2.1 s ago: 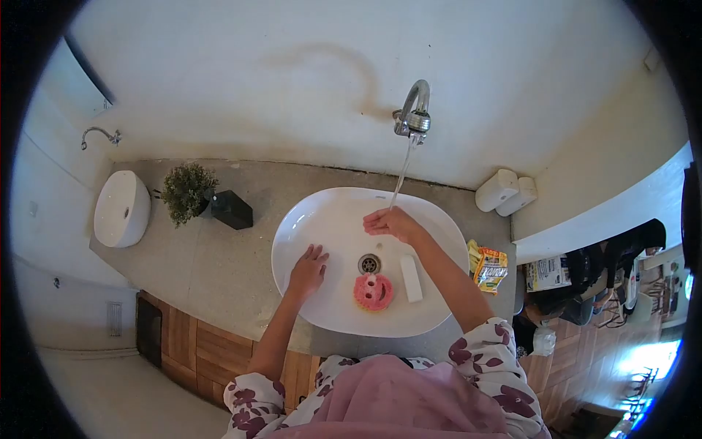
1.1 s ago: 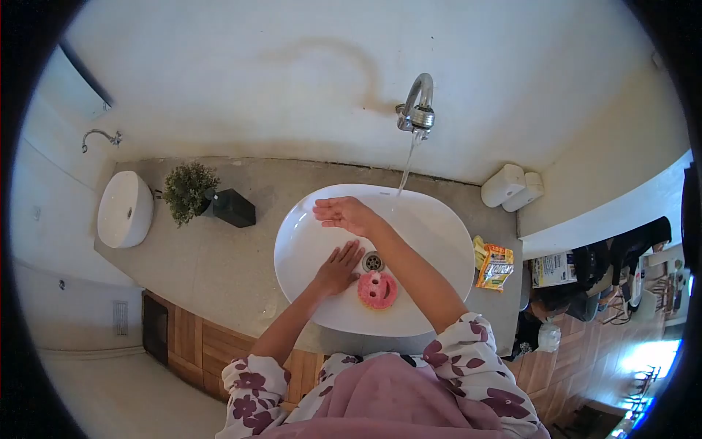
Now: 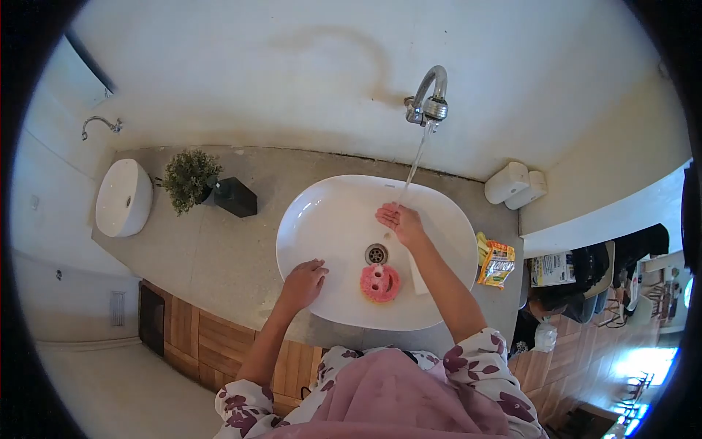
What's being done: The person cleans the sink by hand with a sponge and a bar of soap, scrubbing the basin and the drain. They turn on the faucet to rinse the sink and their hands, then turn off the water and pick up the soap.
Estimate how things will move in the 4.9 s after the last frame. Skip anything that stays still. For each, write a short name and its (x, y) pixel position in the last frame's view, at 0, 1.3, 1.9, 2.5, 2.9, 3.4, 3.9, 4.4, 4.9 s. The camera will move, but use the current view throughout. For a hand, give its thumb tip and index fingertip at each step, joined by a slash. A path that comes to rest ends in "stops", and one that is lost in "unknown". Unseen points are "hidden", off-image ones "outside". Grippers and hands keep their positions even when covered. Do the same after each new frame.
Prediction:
left hand: (321, 279)/(325, 270) (352, 259)/(353, 251) (339, 261)/(340, 246) (354, 258)/(350, 230) (361, 297)/(373, 278) (347, 272)/(361, 262) (336, 266)/(353, 242) (328, 259)/(352, 242) (364, 244)/(366, 221)
right hand: (393, 201)/(385, 204) (391, 209)/(383, 206) (388, 203)/(380, 198) (378, 221)/(372, 221) (390, 207)/(383, 205) (373, 256)/(364, 257) (378, 237)/(368, 237) (393, 201)/(386, 199) (394, 216)/(397, 218)

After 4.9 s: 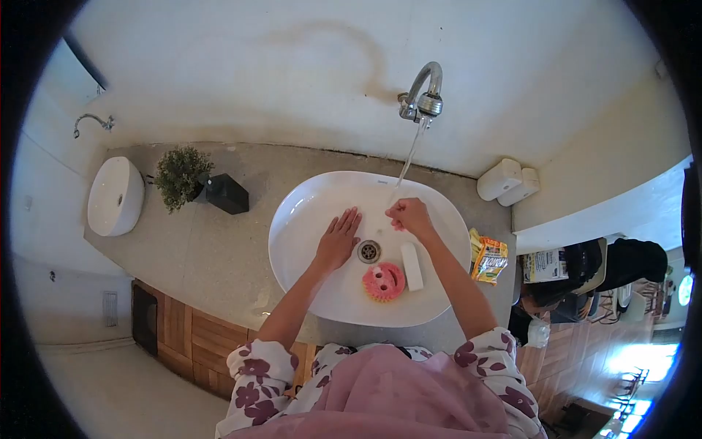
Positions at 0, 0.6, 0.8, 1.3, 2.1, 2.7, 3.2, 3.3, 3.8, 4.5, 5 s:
pink and yellow smiley sponge: (383, 282) (383, 282) (383, 282) (383, 282) (383, 282) (378, 283) (380, 290) (385, 290) (385, 297) (341, 235) (337, 280)
left hand: (357, 241)/(359, 218) (357, 288)/(362, 261) (352, 298)/(357, 275) (343, 305)/(355, 299) (331, 284)/(330, 277) (360, 278)/(367, 255) (354, 298)/(353, 290) (350, 303)/(349, 298) (308, 253)/(314, 247) (283, 238)/(296, 225) (283, 238)/(297, 224)
right hand: (387, 212)/(390, 215) (434, 143)/(440, 124) (425, 136)/(435, 111) (423, 124)/(430, 111) (401, 225)/(401, 224) (384, 289)/(382, 269) (382, 302)/(375, 278) (388, 302)/(381, 279) (385, 305)/(383, 283) (345, 242)/(338, 235) (338, 281)/(330, 275)

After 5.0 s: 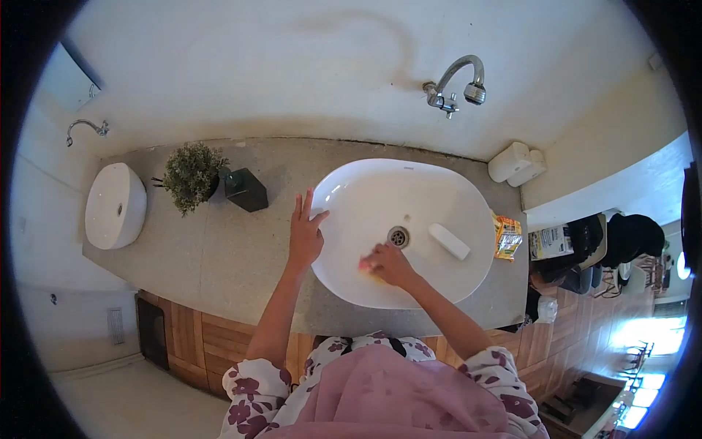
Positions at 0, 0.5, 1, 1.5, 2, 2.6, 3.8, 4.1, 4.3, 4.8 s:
pink and yellow smiley sponge: (372, 268) (370, 256) (361, 222) (397, 291) (355, 214) (391, 289) (336, 271) (388, 298) (352, 260) (392, 174)
right hand: (372, 270)/(364, 264) (373, 263)/(367, 255) (365, 219)/(360, 212) (395, 293)/(390, 288) (360, 217)/(353, 213) (388, 290)/(385, 285) (330, 271)/(326, 265) (384, 298)/(379, 292) (353, 261)/(350, 256) (391, 171)/(399, 167)

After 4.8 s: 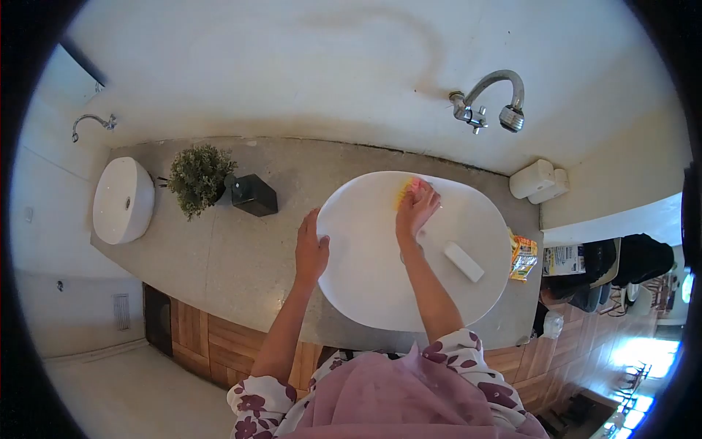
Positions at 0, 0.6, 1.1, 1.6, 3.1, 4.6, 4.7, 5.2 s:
pink and yellow smiley sponge: (410, 190) (398, 317) (377, 215) (412, 310) (442, 303) stops
right hand: (409, 186)/(418, 181) (390, 321)/(387, 313) (377, 220)/(376, 213) (403, 311)/(402, 308) (476, 121)/(475, 114) (443, 174)/(432, 180) (436, 175)/(425, 182) (433, 196)/(424, 197)

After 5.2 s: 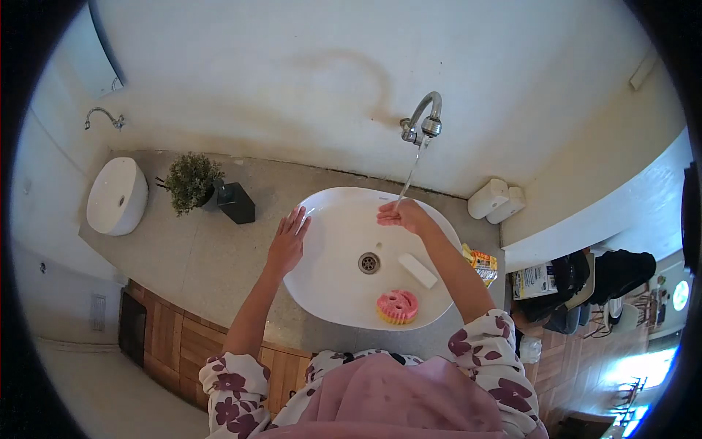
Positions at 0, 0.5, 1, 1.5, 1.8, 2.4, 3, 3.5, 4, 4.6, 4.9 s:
white soap bar: (417, 270) (417, 270) (417, 270) (417, 270) (417, 270) (417, 270) (417, 270) (412, 262) (449, 278) (498, 282) (507, 277)
left hand: (300, 238)/(308, 216) (295, 236)/(293, 207) (295, 238)/(298, 209) unknown
right hand: (386, 208)/(380, 211) (326, 232)/(316, 237) (364, 244)/(355, 240) (390, 219)/(381, 215) (398, 230)/(399, 234) (414, 150)/(421, 134) (418, 140)/(421, 141) (410, 269)/(424, 256) (440, 279)/(463, 270) (476, 273)/(503, 278) (488, 269)/(512, 277)

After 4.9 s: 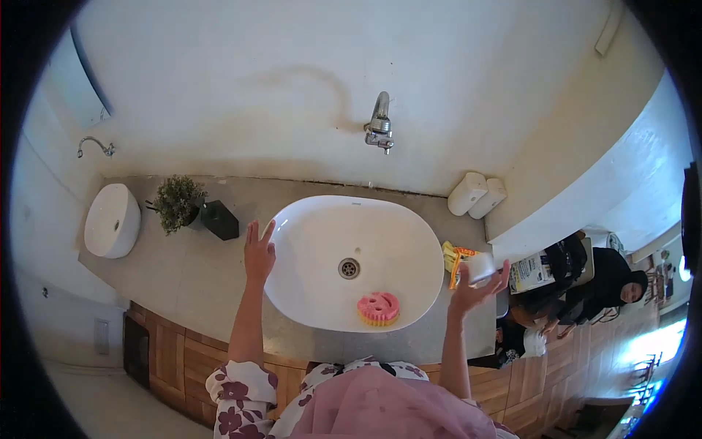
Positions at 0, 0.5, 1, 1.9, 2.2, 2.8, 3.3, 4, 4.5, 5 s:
white soap bar: (479, 268) (468, 270) (522, 271) (480, 270) (480, 268) (481, 262) (470, 296) (457, 311) (458, 310) (469, 305)
right hand: (462, 262)/(489, 268) (461, 263)/(490, 259) (503, 263)/(542, 266) (474, 264)/(509, 261) (463, 268)/(499, 259) (464, 270)/(498, 260) (457, 310)/(477, 303) (444, 323)/(463, 318) (444, 321)/(464, 317) (454, 315)/(472, 315)

